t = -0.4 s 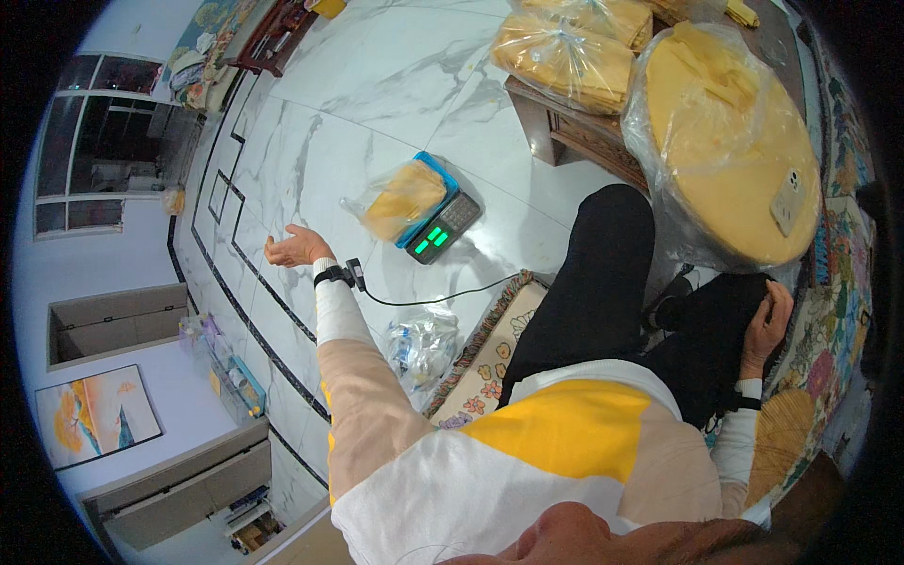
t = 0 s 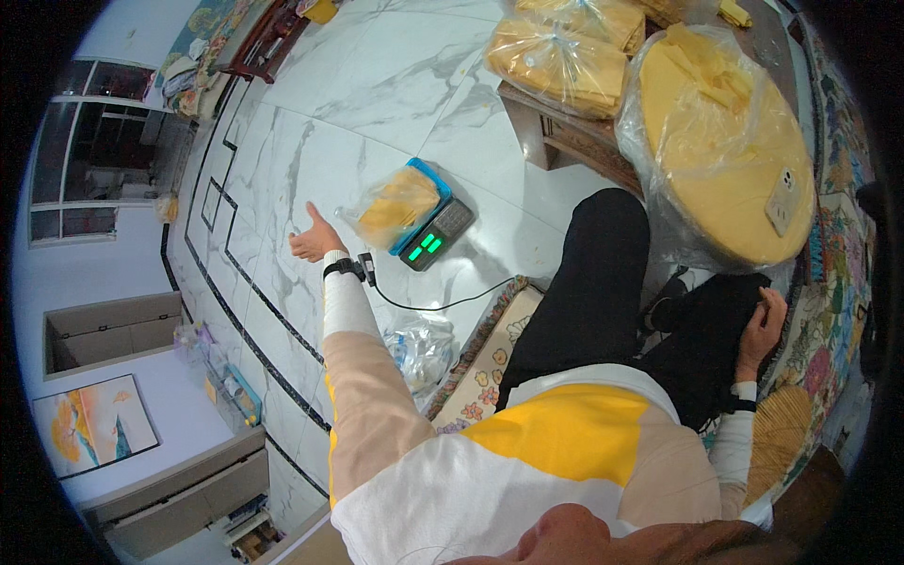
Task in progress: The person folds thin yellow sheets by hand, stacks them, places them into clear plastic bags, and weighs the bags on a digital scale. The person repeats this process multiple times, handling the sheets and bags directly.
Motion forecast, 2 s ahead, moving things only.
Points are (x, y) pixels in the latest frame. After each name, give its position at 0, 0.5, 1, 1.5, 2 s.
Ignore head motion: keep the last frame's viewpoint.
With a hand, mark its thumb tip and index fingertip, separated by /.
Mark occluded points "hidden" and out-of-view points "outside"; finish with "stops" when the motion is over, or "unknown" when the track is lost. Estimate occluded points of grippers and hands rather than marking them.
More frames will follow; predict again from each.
clear plastic bag of folded yellow sheets: (397, 206) (397, 206) (404, 197) (486, 204) (798, 175)
left hand: (309, 203)/(293, 237) (345, 203)/(328, 231) (369, 182)/(377, 191) (328, 79)/(367, 64) unknown
right hand: (765, 300)/(765, 288) (758, 305)/(756, 296) (750, 302)/(747, 299) (719, 247)/(717, 232) (815, 137)/(815, 108)

